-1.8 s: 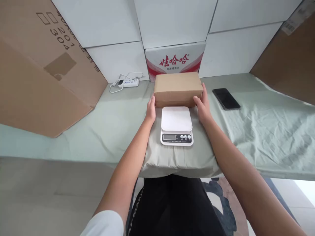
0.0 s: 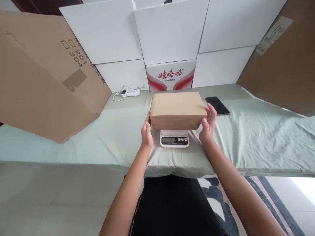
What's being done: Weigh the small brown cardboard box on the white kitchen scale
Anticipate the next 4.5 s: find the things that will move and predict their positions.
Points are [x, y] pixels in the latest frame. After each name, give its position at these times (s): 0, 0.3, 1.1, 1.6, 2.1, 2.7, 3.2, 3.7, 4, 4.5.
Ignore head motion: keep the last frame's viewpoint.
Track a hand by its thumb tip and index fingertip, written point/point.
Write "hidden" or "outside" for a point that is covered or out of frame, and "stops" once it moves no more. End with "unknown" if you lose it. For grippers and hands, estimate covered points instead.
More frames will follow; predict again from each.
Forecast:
small brown cardboard box: [178, 111] [178, 109] [175, 99] [175, 100] [174, 100] [178, 102] [178, 114] [178, 112] [178, 113] [177, 88]
left hand: [147, 121]/[152, 112] [149, 121]/[156, 113] [150, 101]/[157, 101] [145, 102]/[150, 100] [150, 103]/[157, 101] [150, 114]/[156, 105] [147, 127]/[155, 117] [149, 126]/[155, 115] [148, 125]/[154, 115] [145, 105]/[153, 100]
right hand: [203, 119]/[205, 105] [202, 118]/[202, 103] [188, 101]/[193, 92] unknown

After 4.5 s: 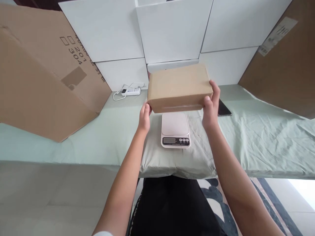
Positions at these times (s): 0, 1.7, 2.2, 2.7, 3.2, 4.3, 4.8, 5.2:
small brown cardboard box: [179, 88] [174, 100] [179, 101] [180, 110] [178, 113] [178, 91] [176, 99] [175, 100]
left hand: [147, 105]/[154, 101] [152, 104]/[159, 102] [153, 117]/[157, 105] [150, 125]/[156, 112] [147, 124]/[151, 114] [148, 103]/[154, 100] [154, 103]/[158, 103] [154, 104]/[157, 104]
right hand: [202, 102]/[206, 84] [190, 103]/[191, 94] [199, 114]/[204, 97] [202, 124]/[207, 107] [203, 121]/[204, 106] [202, 99]/[204, 84] [190, 102]/[194, 91] [190, 102]/[193, 93]

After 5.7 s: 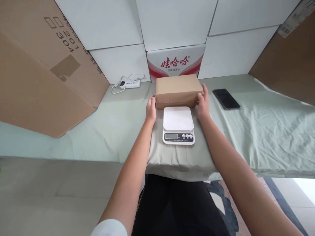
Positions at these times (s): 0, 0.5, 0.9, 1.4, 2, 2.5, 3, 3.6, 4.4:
small brown cardboard box: [179, 91] [178, 92] [178, 91] [178, 91] [179, 91] [179, 91] [187, 96] [187, 106] [186, 105]
left hand: [152, 96]/[155, 94] [152, 96]/[157, 95] [152, 96]/[158, 96] [156, 96]/[160, 96] [155, 97]/[159, 96] [156, 97]/[160, 96] [155, 112]/[159, 102] [155, 120]/[159, 110] [152, 119]/[154, 109]
right hand: [198, 94]/[201, 84] [198, 94]/[200, 84] [198, 92]/[197, 84] [197, 93]/[196, 87] [197, 93]/[198, 86] [196, 92]/[195, 85] [208, 110]/[217, 90] [210, 117]/[215, 99] [213, 115]/[219, 97]

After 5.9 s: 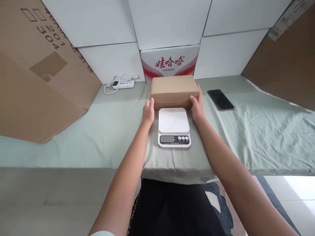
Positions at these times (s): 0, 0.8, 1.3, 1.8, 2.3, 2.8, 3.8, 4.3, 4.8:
small brown cardboard box: [174, 92] [175, 93] [175, 93] [175, 92] [175, 92] [175, 92] [175, 92] [176, 88] [177, 85]
right hand: [190, 95]/[192, 84] [193, 94]/[199, 83] [194, 94]/[197, 85] [191, 96]/[192, 87] [191, 95]/[192, 87] [191, 95]/[191, 87] [191, 95]/[190, 88] [193, 94]/[194, 82] [197, 93]/[196, 80]

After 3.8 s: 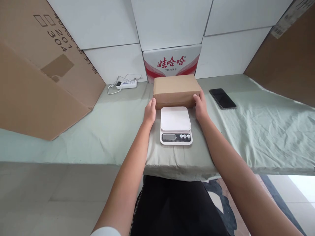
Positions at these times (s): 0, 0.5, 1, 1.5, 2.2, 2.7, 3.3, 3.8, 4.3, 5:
small brown cardboard box: [177, 91] [178, 88] [179, 84] [180, 100] [180, 105] [180, 105] [177, 82] [175, 91] stops
left hand: [153, 98]/[158, 99] [154, 97]/[157, 94] [152, 99]/[153, 94] [150, 114]/[152, 106] [149, 119]/[151, 111] [149, 119]/[152, 111] [150, 89]/[152, 92] [151, 93]/[153, 101] stops
right hand: [192, 94]/[191, 87] [195, 93]/[196, 81] [199, 91]/[198, 79] [205, 109]/[206, 93] [210, 113]/[208, 98] [211, 112]/[208, 97] [199, 86]/[202, 71] [191, 93]/[195, 83] stops

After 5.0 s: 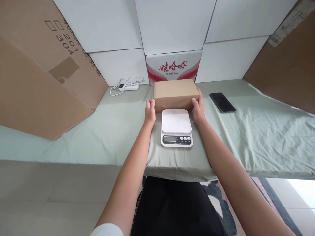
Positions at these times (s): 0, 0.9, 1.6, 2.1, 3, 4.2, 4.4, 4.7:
small brown cardboard box: [176, 95] [176, 95] [176, 95] [176, 96] [176, 91] [184, 109] stops
left hand: [152, 97]/[154, 105] [153, 97]/[155, 104] [153, 98]/[156, 104] [153, 98]/[155, 104] [152, 99]/[154, 100] [149, 124]/[153, 117] stops
right hand: [192, 98]/[195, 88] [192, 98]/[195, 88] [192, 98]/[195, 89] [192, 98]/[194, 89] [194, 99]/[199, 86] [206, 122]/[213, 104] stops

